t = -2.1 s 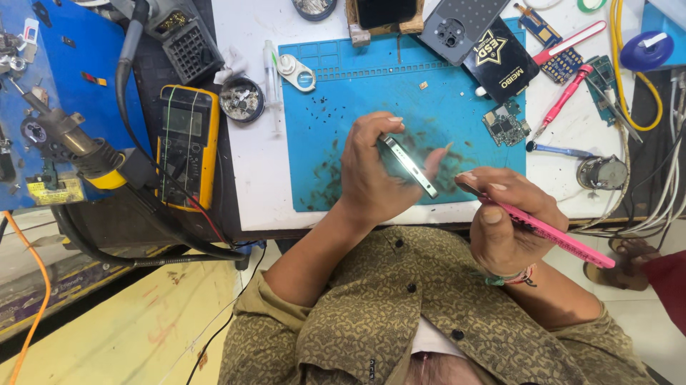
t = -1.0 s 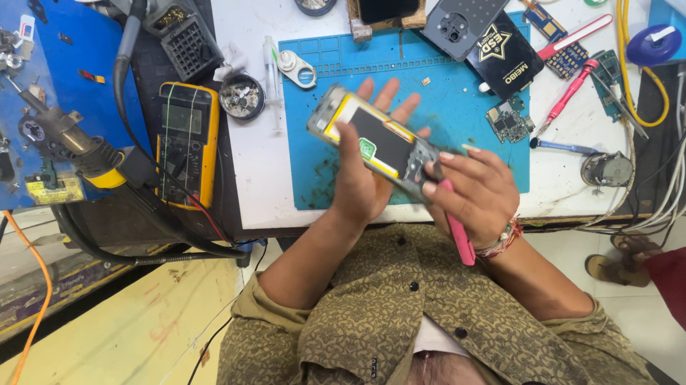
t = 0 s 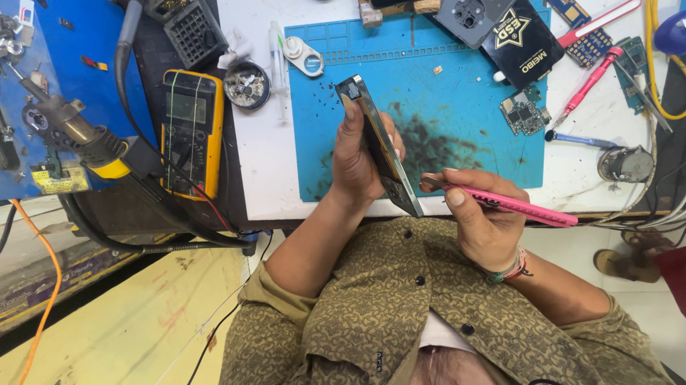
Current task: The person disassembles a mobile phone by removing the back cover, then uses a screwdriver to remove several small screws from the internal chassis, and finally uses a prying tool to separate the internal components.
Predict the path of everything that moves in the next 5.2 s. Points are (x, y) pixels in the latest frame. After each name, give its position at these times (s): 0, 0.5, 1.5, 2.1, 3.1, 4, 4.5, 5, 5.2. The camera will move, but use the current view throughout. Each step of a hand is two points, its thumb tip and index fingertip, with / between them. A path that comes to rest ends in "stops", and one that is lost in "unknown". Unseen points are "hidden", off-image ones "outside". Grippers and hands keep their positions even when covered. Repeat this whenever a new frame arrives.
smartphone with back cover removed: (381, 147) (381, 152) (387, 159) (383, 125) (440, 171) (426, 163) (420, 157) (425, 152) (425, 151)
pink utility knife: (501, 204) (497, 206) (494, 207) (483, 197) (601, 197) (563, 223) (549, 142) (568, 166) (569, 177)
left hand: (345, 108)/(375, 130) (348, 113)/(378, 131) (364, 125)/(387, 139) (324, 103)/(365, 89) (455, 182)/(426, 126) (439, 170)/(420, 126) (435, 175)/(429, 119) (439, 172)/(427, 105) (440, 170)/(425, 104)
right hand: (453, 192)/(447, 173) (446, 199)/(440, 183) (442, 194)/(436, 181) (437, 176)/(451, 146) (541, 176)/(541, 153) (486, 178)/(493, 175) (482, 172)/(480, 165) (499, 169)/(512, 162) (490, 171)/(507, 166)

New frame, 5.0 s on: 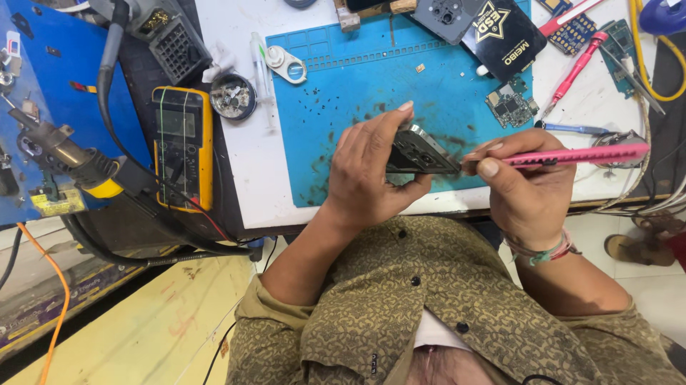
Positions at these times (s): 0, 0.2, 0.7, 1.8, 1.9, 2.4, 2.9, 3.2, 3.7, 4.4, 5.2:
smartphone with back cover removed: (409, 152) (409, 151) (409, 150) (396, 143) (396, 143) (393, 150) (400, 150) (400, 150) (406, 156) (409, 157) (404, 126)
pink utility knife: (556, 157) (558, 169) (556, 171) (545, 178) (539, 185) (533, 193) (543, 166) (542, 170) (546, 183) (510, 131) (463, 113)
left hand: (426, 171)/(405, 105) (427, 168)/(404, 104) (426, 167)/(405, 105) (418, 158)/(407, 99) (415, 157)/(405, 98) (411, 163)/(385, 98) (412, 162)/(389, 106) (412, 159)/(390, 106) (417, 163)/(394, 115) (421, 169)/(406, 112) (421, 161)/(417, 77)
right hand: (487, 165)/(500, 156) (478, 167)/(494, 161) (477, 161)/(491, 159) (464, 149)/(477, 153) (462, 150)/(472, 150) (453, 155)/(470, 148) (476, 163)/(474, 155) (469, 163)/(469, 152) (465, 168)/(469, 161) (478, 143)/(464, 145) (453, 146)/(454, 129)

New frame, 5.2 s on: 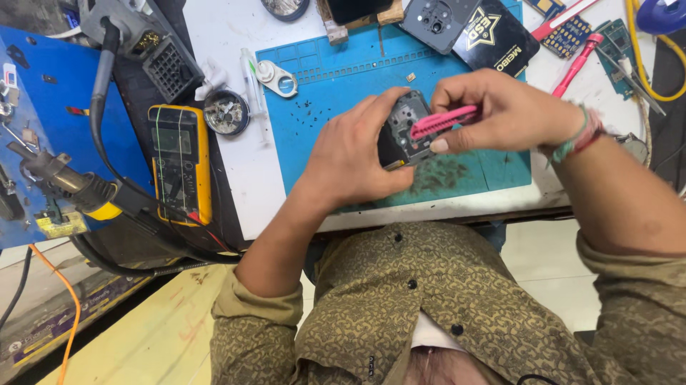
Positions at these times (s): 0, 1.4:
smartphone with back cover removed: (391, 134) (276, 91)
pink utility knife: (448, 119) (358, 57)
left hand: (410, 167)/(401, 86) (303, 121)/(269, 49)
right hand: (440, 151)/(441, 134) (360, 75)/(362, 63)

